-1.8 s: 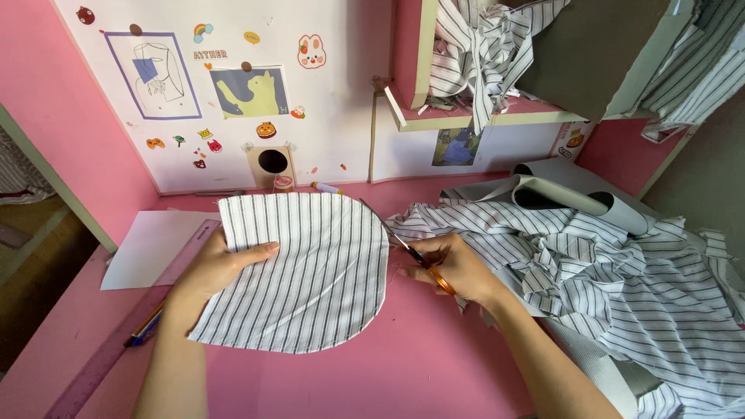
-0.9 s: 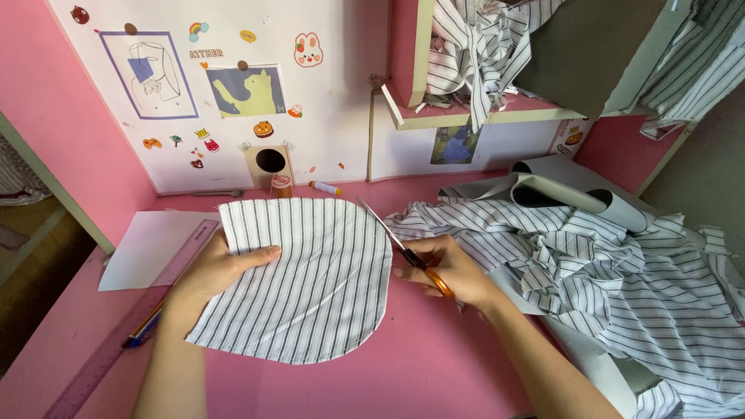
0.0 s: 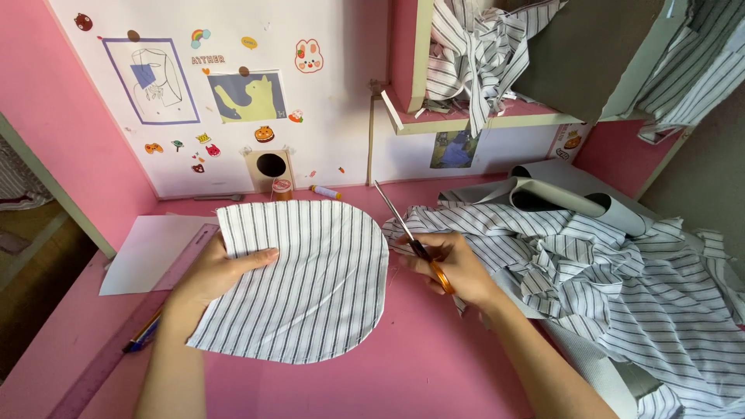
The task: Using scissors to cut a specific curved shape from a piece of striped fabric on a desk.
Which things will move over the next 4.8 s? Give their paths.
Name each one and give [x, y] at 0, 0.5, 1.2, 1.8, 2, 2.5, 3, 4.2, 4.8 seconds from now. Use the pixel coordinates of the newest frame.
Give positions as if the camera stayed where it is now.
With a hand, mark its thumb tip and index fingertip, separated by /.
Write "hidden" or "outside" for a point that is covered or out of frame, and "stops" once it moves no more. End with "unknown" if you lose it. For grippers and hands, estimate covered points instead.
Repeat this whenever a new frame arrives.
curved striped fabric piece: [300, 280] [315, 297] [311, 300] [304, 294] [303, 294] [303, 294] [303, 299] [310, 318] [344, 247]
orange-handled scissors: [417, 247] [415, 250] [421, 241] [411, 267] [411, 266] [408, 266] [409, 268] [413, 244] [448, 222]
left hand: [280, 255]/[275, 237] [298, 275]/[292, 265] [288, 267]/[292, 248] [282, 261]/[284, 243] [281, 263]/[283, 245] [280, 261]/[283, 249] [282, 268]/[284, 252] [319, 290]/[297, 265] [229, 208]/[280, 216]
right hand: [400, 264]/[393, 244] [403, 272]/[393, 241] [407, 261]/[397, 241] [394, 288]/[380, 265] [394, 287]/[380, 261] [393, 285]/[380, 259] [397, 290]/[381, 262] [396, 261]/[389, 242] [414, 237]/[426, 217]

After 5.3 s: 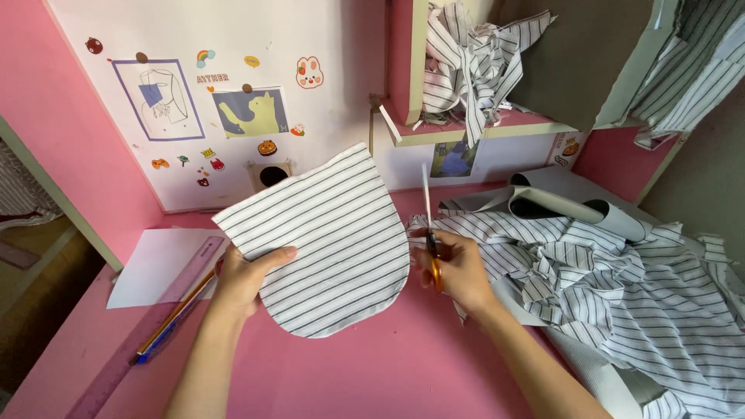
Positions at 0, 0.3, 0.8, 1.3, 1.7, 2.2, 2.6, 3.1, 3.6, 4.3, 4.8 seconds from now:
curved striped fabric piece: [325, 242] [308, 238] [312, 240] [311, 240] [310, 239] [310, 240] [308, 241] [310, 240] [309, 236] [313, 240] [316, 238]
orange-handled scissors: [432, 243] [410, 265] stops
left hand: [305, 253]/[287, 221] [286, 249]/[269, 211] [292, 248]/[277, 212] [291, 247]/[280, 217] [290, 245]/[278, 219] [289, 245]/[277, 221] [287, 247]/[276, 220] [289, 245]/[276, 214] [287, 246]/[276, 219] [292, 244]/[282, 220] [293, 247]/[281, 217]
right hand: [409, 255]/[411, 238] [398, 284]/[389, 270] [392, 282]/[391, 277] [395, 284]/[392, 278] [399, 282]/[391, 269] [391, 279]/[390, 272] [391, 278]/[392, 273] [388, 278]/[387, 271] [395, 273]/[394, 262] [392, 278]/[391, 269] [394, 276]/[392, 260]

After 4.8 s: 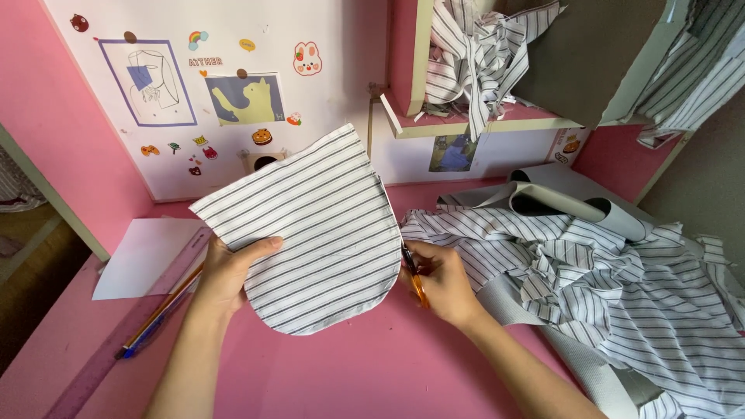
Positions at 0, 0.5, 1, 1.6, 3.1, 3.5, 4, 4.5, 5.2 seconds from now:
curved striped fabric piece: [311, 232] [295, 206] [306, 206] [297, 197] [227, 215] [215, 228] stops
orange-handled scissors: [409, 260] [407, 257] [405, 259] [411, 251] [382, 252] [376, 264] [415, 227] [463, 223] [456, 228]
left hand: [287, 240]/[275, 209] [270, 229]/[251, 205] [278, 230]/[259, 209] [274, 223]/[253, 204] [212, 226]/[184, 239] [351, 261]/[332, 222] [302, 239]/[308, 238] [347, 271]/[326, 251] [351, 210]/[342, 196]
right hand: [390, 272]/[389, 256] [387, 266]/[386, 262] [383, 266]/[387, 270] [390, 255]/[392, 256] [398, 277]/[395, 243] [402, 282]/[382, 246] [422, 245]/[427, 214] [448, 246]/[470, 220] [442, 245]/[459, 217]

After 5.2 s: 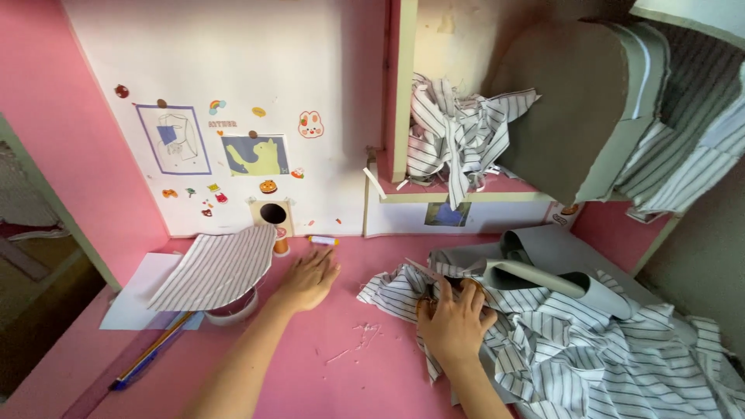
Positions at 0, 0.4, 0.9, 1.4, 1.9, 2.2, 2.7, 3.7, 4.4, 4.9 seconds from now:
white thread spool with yellow ends: [322, 240] [322, 240] [322, 240] [322, 240] [291, 276] [287, 248] [303, 232] [278, 265] stops
small bunch of thread scraps: [365, 333] [365, 333] [365, 333] [365, 333] [365, 333] [362, 337] [352, 352] [337, 388] [353, 412] outside
left hand: [338, 265]/[333, 248] [330, 345]/[346, 316] [296, 296]/[274, 278] [285, 358]/[280, 313] [251, 349]/[244, 318] [296, 391]/[324, 363] [336, 395]/[349, 347] [238, 386]/[240, 339] [237, 374]/[242, 337] [360, 379]/[404, 403]
right hand: [423, 305]/[443, 277] [422, 307]/[436, 279] [421, 309]/[433, 282] [425, 302]/[439, 287] [299, 292]/[316, 274] [303, 259]/[310, 254] [307, 229]/[312, 228] [372, 362]/[391, 322] outside/[324, 371] outside

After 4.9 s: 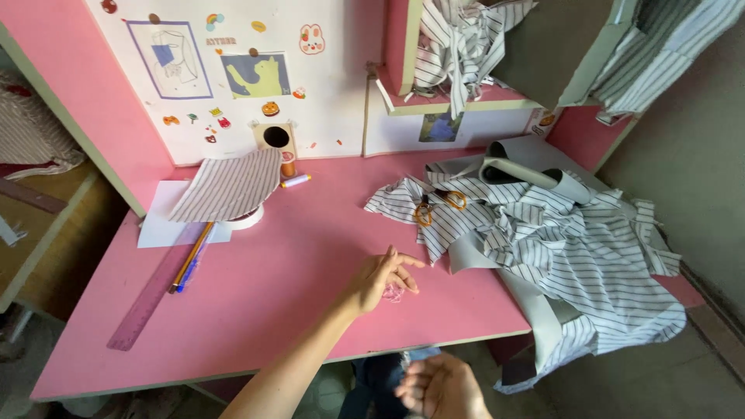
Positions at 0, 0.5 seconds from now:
small bunch of thread scraps: [392, 292] [417, 363]
left hand: [392, 248]/[422, 268] [451, 310]/[477, 358]
right hand: [428, 360]/[408, 369] [437, 332]/[401, 323]

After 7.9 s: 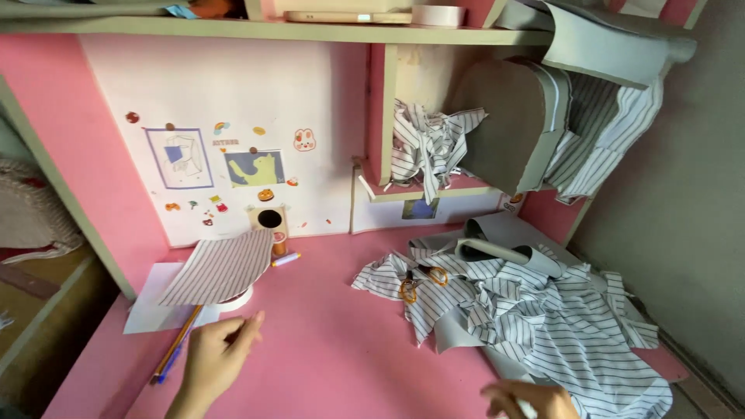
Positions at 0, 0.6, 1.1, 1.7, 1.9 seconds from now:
large crumpled striped fabric: [538, 320] [538, 320] [538, 320] [520, 303] [508, 302]
curled gray sheet: [495, 249] [501, 228] [493, 248] stops
left hand: [260, 318]/[257, 348] [335, 295]/[339, 287] [420, 336]/[420, 313] [315, 292]/[320, 293] [289, 302]/[294, 308]
right hand: [493, 396]/[480, 391] [512, 239]/[502, 236] [482, 335]/[487, 304] [505, 306]/[498, 295] [497, 354]/[496, 334]

